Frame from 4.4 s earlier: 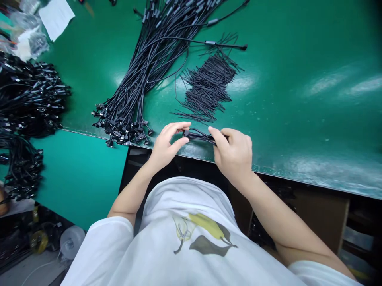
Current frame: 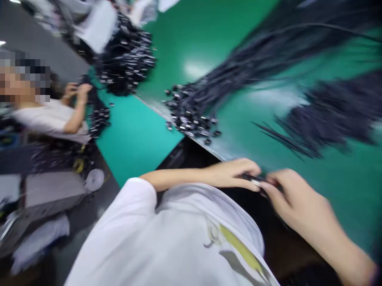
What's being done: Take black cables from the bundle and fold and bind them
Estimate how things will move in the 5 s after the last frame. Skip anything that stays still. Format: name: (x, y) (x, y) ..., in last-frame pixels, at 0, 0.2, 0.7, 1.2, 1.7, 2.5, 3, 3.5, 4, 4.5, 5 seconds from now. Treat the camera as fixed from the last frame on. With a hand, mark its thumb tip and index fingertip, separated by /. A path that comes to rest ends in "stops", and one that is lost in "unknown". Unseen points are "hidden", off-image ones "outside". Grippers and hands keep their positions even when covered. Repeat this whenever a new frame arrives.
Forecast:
black cable: (260, 181) (262, 186) (271, 183) (268, 177) (277, 182) (300, 172) (308, 177) (312, 173) outside hidden hidden
left hand: (265, 199)/(251, 183) (264, 190)/(247, 177) (273, 188)/(255, 177) (274, 179)/(255, 173) (271, 180)/(279, 168) (300, 162)/(287, 162) (309, 197)/(343, 169) (331, 182)/(317, 166) (310, 172)/(324, 157) (270, 150)/(280, 139) (226, 102)/(225, 94)
right hand: (259, 183)/(265, 189) (268, 182)/(273, 187) (279, 184)/(279, 186) (272, 185)/(269, 173) (273, 184)/(276, 175) (293, 179)/(286, 163) (296, 184)/(282, 186) (298, 181)/(299, 170) outside unknown

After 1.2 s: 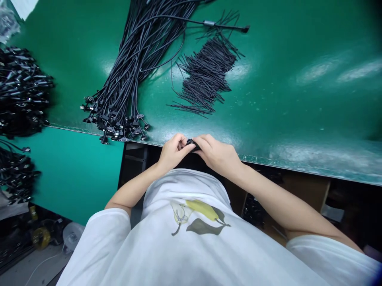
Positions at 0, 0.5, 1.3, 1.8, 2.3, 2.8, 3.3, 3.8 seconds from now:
black cable: (193, 145) (198, 146) (200, 134) (206, 135) (208, 129) (250, 113) outside hidden
left hand: (195, 145)/(184, 147) (192, 148)/(195, 135) (193, 129)/(191, 131) (208, 150)/(215, 120) (213, 133)/(206, 124) (205, 130)/(208, 115) (181, 126)/(184, 114) (136, 101)/(132, 93)
right hand: (198, 149)/(193, 141) (198, 149)/(196, 141) (200, 141)/(194, 130) (204, 142)/(201, 147) (207, 138)/(206, 129) (265, 125)/(256, 115) outside (239, 106)/(233, 106)

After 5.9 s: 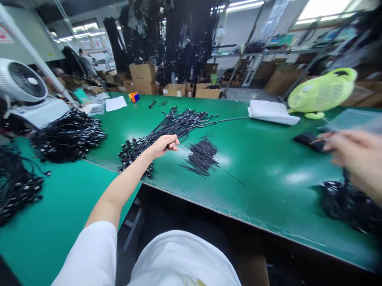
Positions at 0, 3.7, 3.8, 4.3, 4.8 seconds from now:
black cable: (230, 119) (204, 216) (205, 213) (209, 212) (203, 213)
left hand: (180, 135)/(179, 144) (208, 197)/(210, 212) (213, 197)/(211, 209) (216, 201)/(211, 213) (215, 196)/(217, 212)

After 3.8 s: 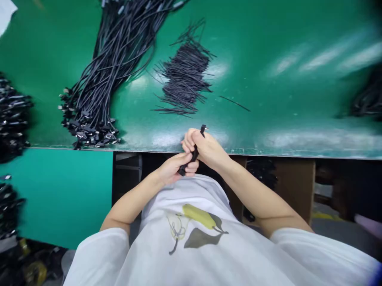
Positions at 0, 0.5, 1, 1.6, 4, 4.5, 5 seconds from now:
black cable: (193, 154) (203, 148) (199, 152) (183, 135) (180, 135) (178, 148) (175, 163)
left hand: (196, 153)/(197, 163) (201, 152)/(198, 163) (199, 152)/(204, 165) (188, 141)/(186, 152) (177, 141)/(181, 137) unknown
right hand: (196, 128)/(193, 145) (206, 129)/(201, 148) (209, 145)/(198, 153) (240, 110)/(245, 108) unknown

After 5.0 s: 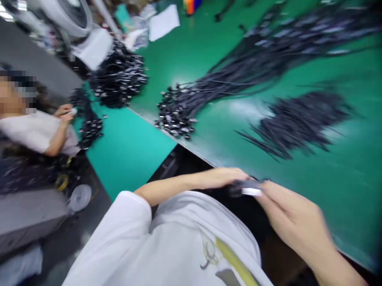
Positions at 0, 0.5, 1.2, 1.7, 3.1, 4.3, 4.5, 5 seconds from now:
black cable: (248, 188) (290, 175) (263, 174) (262, 176) (286, 174) (302, 169) (317, 177) hidden
black twist tie: hidden (314, 177) (293, 177) (280, 177) (312, 173) (332, 170) hidden hidden
left hand: (250, 185)/(258, 195) (259, 181)/(255, 189) (263, 187)/(263, 173) (263, 178)/(268, 176) (257, 183)/(260, 179) (269, 184)/(266, 180) (284, 192)/(276, 185) (211, 125)/(213, 112)
right hand: (253, 194)/(248, 197) (288, 180)/(282, 191) (259, 182)/(259, 189) (292, 176)/(284, 165) (307, 160)/(305, 160) (317, 168)/(315, 154) (301, 175)/(306, 163) unknown

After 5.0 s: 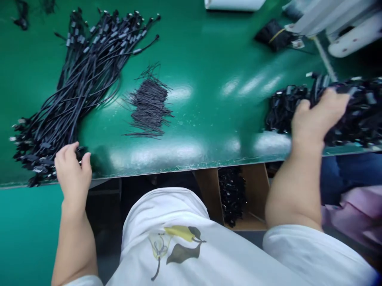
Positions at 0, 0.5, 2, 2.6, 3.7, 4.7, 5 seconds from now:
black cable: hidden hidden hidden hidden (104, 157) (134, 173) (139, 162)
left hand: (93, 153)/(85, 140) (58, 110)/(53, 107) unknown
right hand: (301, 108)/(310, 103) (215, 102)/(212, 98) unknown

